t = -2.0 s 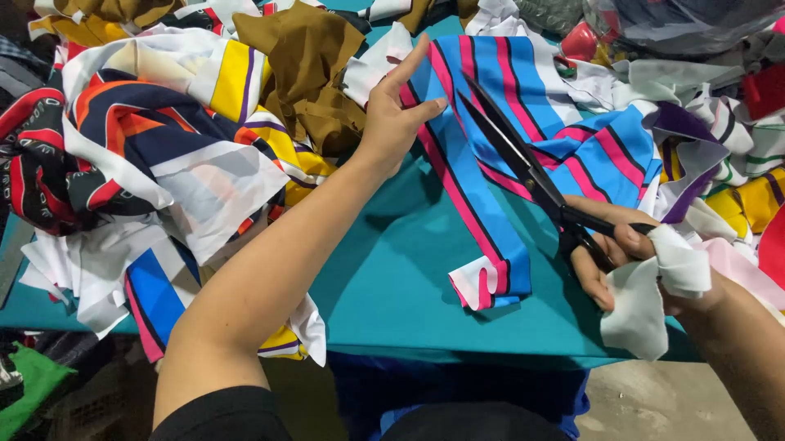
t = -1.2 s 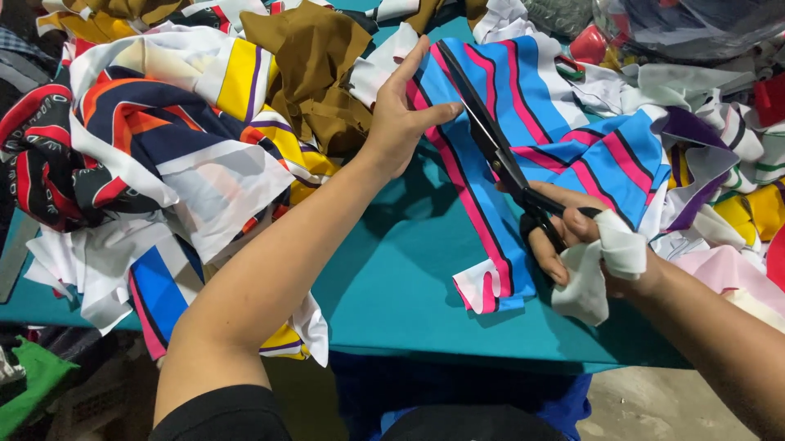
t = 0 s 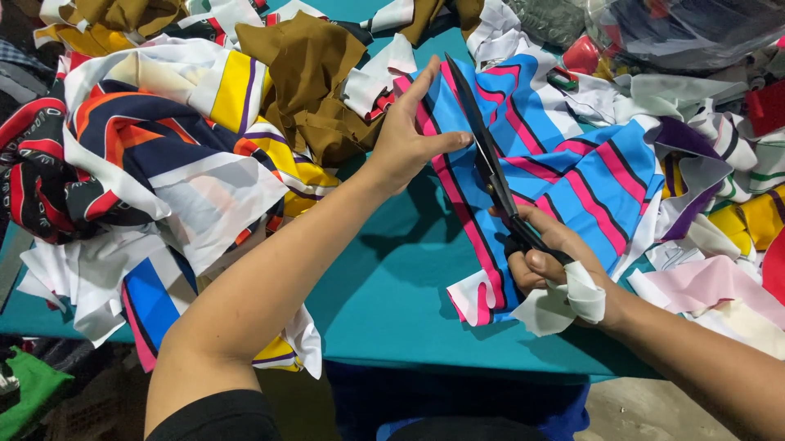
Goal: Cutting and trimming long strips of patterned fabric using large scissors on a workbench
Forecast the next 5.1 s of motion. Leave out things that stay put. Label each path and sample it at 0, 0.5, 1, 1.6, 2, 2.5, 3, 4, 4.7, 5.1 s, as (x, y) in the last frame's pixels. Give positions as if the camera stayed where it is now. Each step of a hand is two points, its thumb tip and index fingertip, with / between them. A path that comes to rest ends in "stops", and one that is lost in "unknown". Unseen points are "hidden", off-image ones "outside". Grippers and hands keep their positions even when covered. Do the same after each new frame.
left hand: (469, 134)/(437, 59) (470, 137)/(437, 58) (470, 138)/(436, 56) (470, 138)/(436, 56) (455, 109)/(442, 52) (452, 106)/(443, 48) (469, 123)/(438, 41) (463, 114)/(440, 47) (465, 126)/(445, 51) (464, 126)/(445, 48)
right hand: (526, 258)/(491, 215) (515, 258)/(488, 214) (516, 256)/(488, 214) (513, 257)/(491, 219) (503, 262)/(485, 221) (517, 264)/(491, 217) (522, 261)/(492, 216) (511, 264)/(487, 216) (521, 260)/(492, 216) (509, 263)/(491, 219)

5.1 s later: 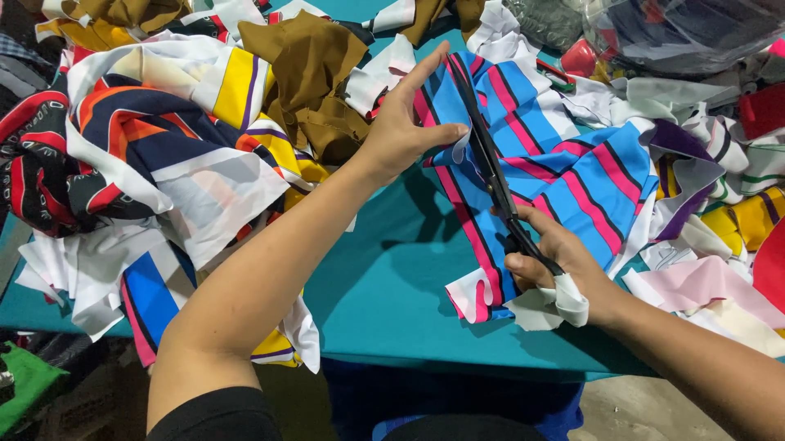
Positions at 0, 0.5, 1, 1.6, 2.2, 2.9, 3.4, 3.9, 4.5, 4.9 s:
left hand: (464, 124)/(445, 48) (456, 110)/(440, 42) (460, 119)/(443, 45) (460, 109)/(442, 38) (470, 121)/(436, 35) (464, 110)/(441, 35) (467, 114)/(439, 36) (442, 90)/(448, 91) (449, 108)/(458, 95) (449, 114)/(461, 117)
right hand: (506, 259)/(489, 216) (516, 260)/(493, 215) (505, 263)/(487, 219) (516, 268)/(491, 217) (502, 266)/(487, 220) (510, 271)/(489, 221) (501, 267)/(487, 222) (500, 264)/(487, 219) (519, 264)/(492, 210) (522, 269)/(492, 210)

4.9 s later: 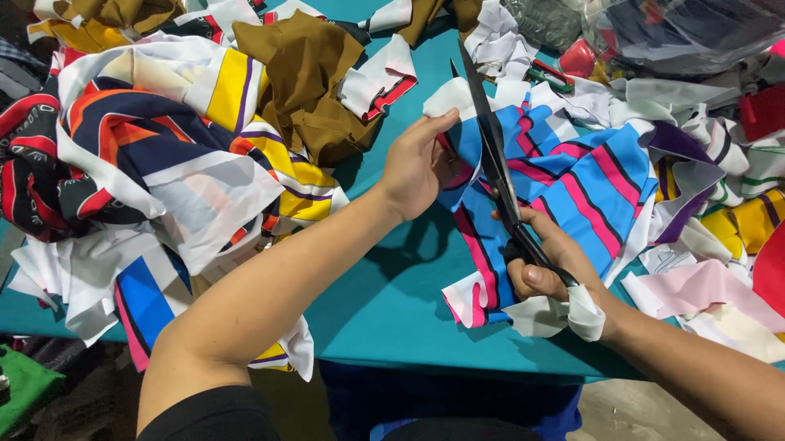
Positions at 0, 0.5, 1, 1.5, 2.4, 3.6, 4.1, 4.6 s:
large black scissors: (504, 190) (504, 190) (503, 191) (505, 192) (568, 142) hidden (566, 158) (566, 158)
blue and pink striped fabric piece: (567, 176) (564, 176) (563, 178) (558, 178) (553, 191) (622, 186) stops
long blue and pink fabric strip: (471, 208) (471, 209) (471, 210) (471, 213) (476, 225) (480, 246) (476, 237) (483, 241)
left hand: (448, 117)/(460, 119) (448, 114)/(460, 125) (449, 115)/(459, 132) (460, 122)/(465, 151) (493, 164)/(481, 163) (477, 184)/(479, 191) (485, 174)/(503, 133) (475, 158)/(502, 136)
right hand: (522, 277)/(491, 215) (521, 278)/(491, 215) (508, 269)/(490, 216) (507, 267)/(492, 221) (568, 208)/(590, 145) (424, 135)/(436, 42) (481, 182)/(489, 106) (459, 212)/(467, 202)

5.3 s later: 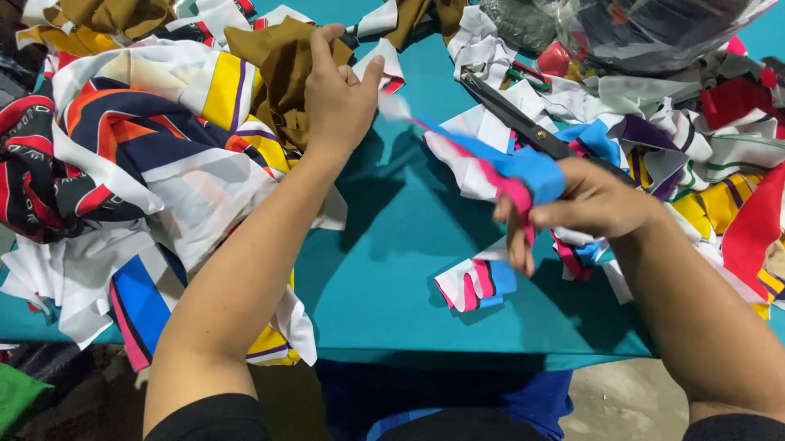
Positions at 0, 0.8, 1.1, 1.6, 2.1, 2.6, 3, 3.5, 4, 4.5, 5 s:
long blue and pink fabric strip: (521, 181) (480, 263) (484, 200) (496, 192) (484, 189) (492, 184) (480, 170) (473, 136) (438, 127) (480, 164) (481, 165)
left hand: (378, 59)/(346, 32) (527, 243)/(520, 197) (530, 254)/(520, 220) (476, 154)/(500, 151) (474, 159)/(482, 117) (471, 165)/(481, 161) (462, 142)/(477, 130) (366, 50)/(389, 44) (289, 35)/outside (490, 177)/(501, 114) (451, 130)/(450, 135)
right hand: (537, 221)/(498, 223) (577, 119)/(480, 104) (586, 121)/(494, 99) (512, 155)/(505, 106) (485, 177)/(483, 116) (495, 173)/(502, 102) (475, 187)/(465, 131) (500, 173)/(489, 167) (511, 179)/(513, 188) (494, 157)/(481, 178) (488, 187)/(479, 204)

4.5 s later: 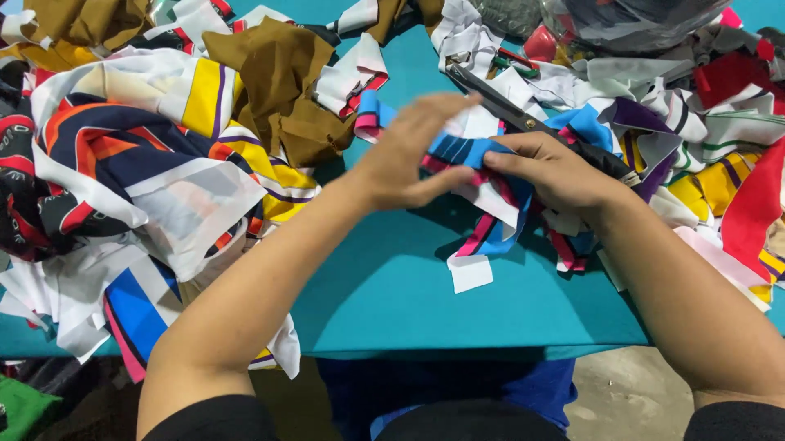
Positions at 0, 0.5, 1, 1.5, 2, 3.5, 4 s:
long blue and pink fabric strip: (466, 157) (467, 158) (463, 160) (464, 164) (460, 157) (460, 131) (473, 150)
left hand: (477, 170)/(484, 104) (434, 123)/(435, 128) (408, 145)/(431, 122) (418, 157)/(431, 136) (456, 178)/(458, 143) (394, 123)/(402, 109) (422, 164)/(449, 134)
right hand: (480, 149)/(468, 170) (476, 180)/(468, 197) (484, 172)/(478, 194) (481, 193)/(472, 201) (482, 163)/(460, 172) (490, 151)/(493, 147) (541, 125)/(521, 110)

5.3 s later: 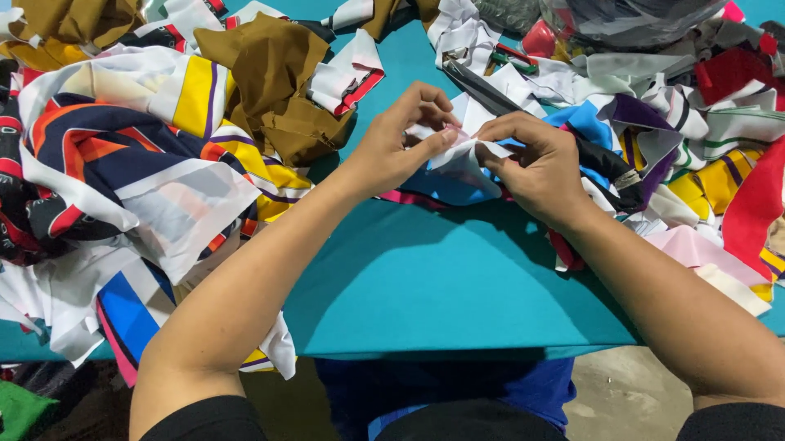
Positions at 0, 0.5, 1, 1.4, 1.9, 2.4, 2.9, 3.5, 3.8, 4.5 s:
long blue and pink fabric strip: (454, 178) (451, 174) (450, 175) (457, 187) (483, 190) (464, 192) (463, 194) (464, 194) (459, 194) (463, 188)
left hand: (455, 130)/(448, 108) (443, 119)/(439, 119) (459, 146)/(455, 96) (460, 135)/(472, 118) (457, 194)/(462, 183) (464, 125)/(475, 148) (473, 153)/(481, 149) (473, 148)/(483, 147) (463, 141)/(475, 153) (471, 143)/(479, 145)
right hand: (476, 152)/(474, 142) (500, 126)/(498, 120) (495, 136)/(483, 136) (474, 152)/(468, 144) (495, 119)/(487, 119) (463, 151)/(462, 147) (468, 153)/(482, 176) (465, 154)/(478, 138) (455, 164)/(455, 130) (484, 133)/(482, 125)

